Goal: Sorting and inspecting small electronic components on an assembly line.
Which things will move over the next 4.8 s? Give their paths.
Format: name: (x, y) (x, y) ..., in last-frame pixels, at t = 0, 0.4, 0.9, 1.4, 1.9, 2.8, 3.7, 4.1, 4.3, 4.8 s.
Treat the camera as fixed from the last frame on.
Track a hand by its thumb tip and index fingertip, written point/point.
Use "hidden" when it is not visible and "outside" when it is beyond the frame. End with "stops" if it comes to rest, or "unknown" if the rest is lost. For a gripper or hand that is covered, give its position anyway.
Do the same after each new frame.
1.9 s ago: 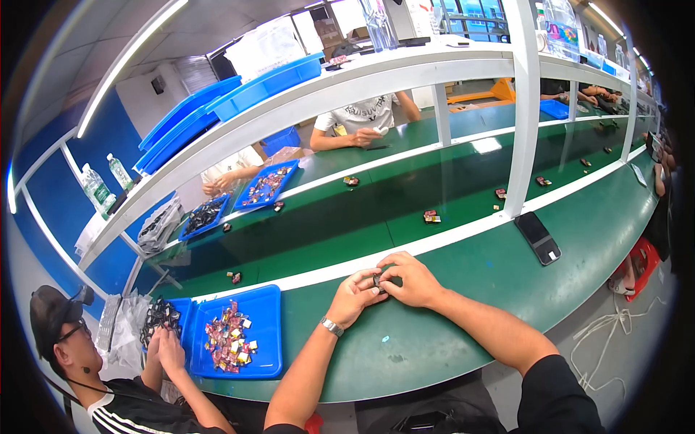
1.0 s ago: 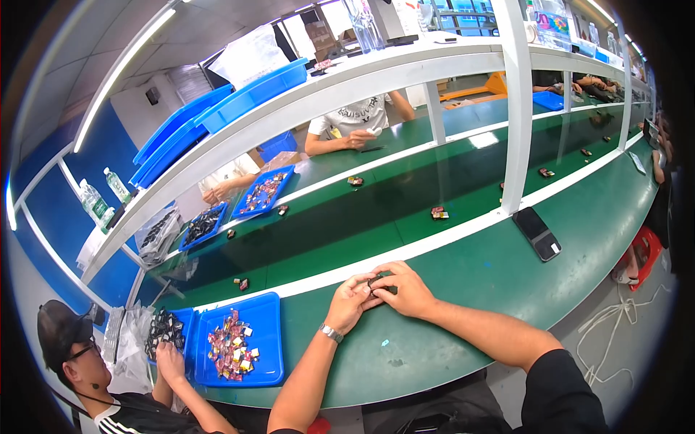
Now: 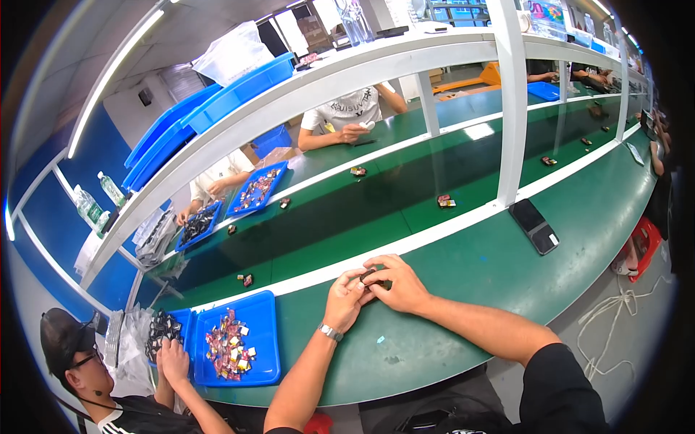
small black and red electronic module: (365, 278) (365, 279) (366, 279) (367, 280) (363, 281) (378, 232) (411, 217) stops
small black and red electronic module: (248, 280) (248, 280) (248, 280) (248, 280) (248, 280) (248, 280) (244, 275) (342, 314) (361, 300) (365, 288)
left hand: (363, 281)/(364, 270) (363, 280)/(365, 269) (363, 279)/(365, 268) (364, 280)/(366, 270) (360, 281)/(363, 271) (359, 275)/(362, 279) (377, 288)/(372, 284) (360, 275)/(375, 277) (364, 281)/(372, 274) (370, 284)/(371, 272)
right hand: (373, 285)/(366, 280) (374, 282)/(370, 277) (374, 284)/(371, 278) (372, 281)/(373, 277) (371, 282)/(369, 278) (380, 237)/(379, 224) (287, 267)/(289, 247) (390, 292)/(368, 265) (388, 290)/(367, 270) (382, 285)/(376, 277)

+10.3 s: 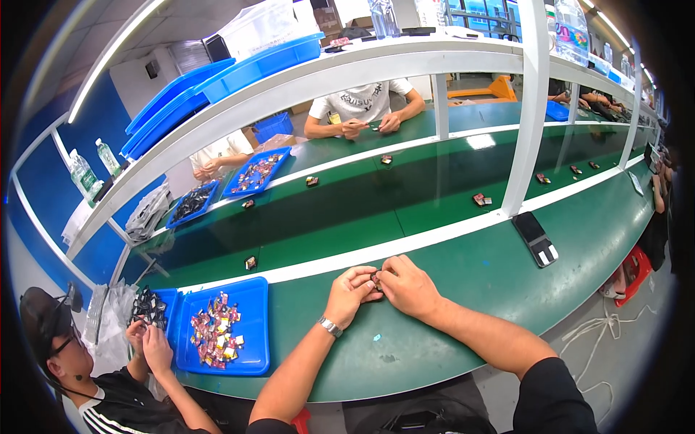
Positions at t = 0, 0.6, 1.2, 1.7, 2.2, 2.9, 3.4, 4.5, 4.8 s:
small black and red electronic module: (376, 280) (375, 281) (373, 279) (381, 272) (396, 220) (419, 212) (435, 207) stops
small black, red and yellow electronic module: (251, 263) (251, 263) (251, 263) (251, 263) (251, 263) (251, 263) (251, 263) (456, 381) outside
left hand: (371, 282)/(374, 270) (370, 283)/(374, 272) (366, 281)/(368, 268) (370, 277)/(370, 262) (362, 406)/(368, 403) outside (402, 414)/(401, 417) (346, 406)/(348, 402) (367, 379)/(370, 372)
right hand: (385, 282)/(385, 279) (383, 284)/(383, 281) (377, 293)/(376, 277) (385, 279)/(384, 264) (395, 221)/(396, 205) (325, 235)/(326, 222) (314, 255)/(312, 245) (441, 325)/(444, 288) (438, 361)/(432, 327)

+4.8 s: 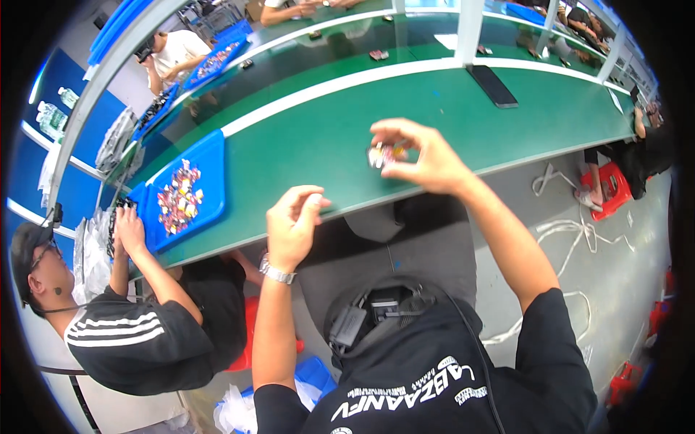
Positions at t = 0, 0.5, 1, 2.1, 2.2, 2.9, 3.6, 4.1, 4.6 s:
small black, red and yellow electronic module: (387, 154) (311, 101) (313, 95) (304, 97) (306, 96) (313, 98) stops
left hand: (315, 194)/(319, 189) (307, 104)/(317, 103) (311, 103)/(312, 89) (312, 107)/(316, 95) (309, 108)/(312, 96) (314, 109)/(317, 97) (309, 107)/(312, 98) stops
right hand: (388, 168)/(375, 127) (321, 114)/(304, 90) (324, 97)/(316, 90) (324, 108)/(321, 104) (321, 109)/(319, 104) (323, 108)/(323, 106) (318, 111)/(315, 107) stops

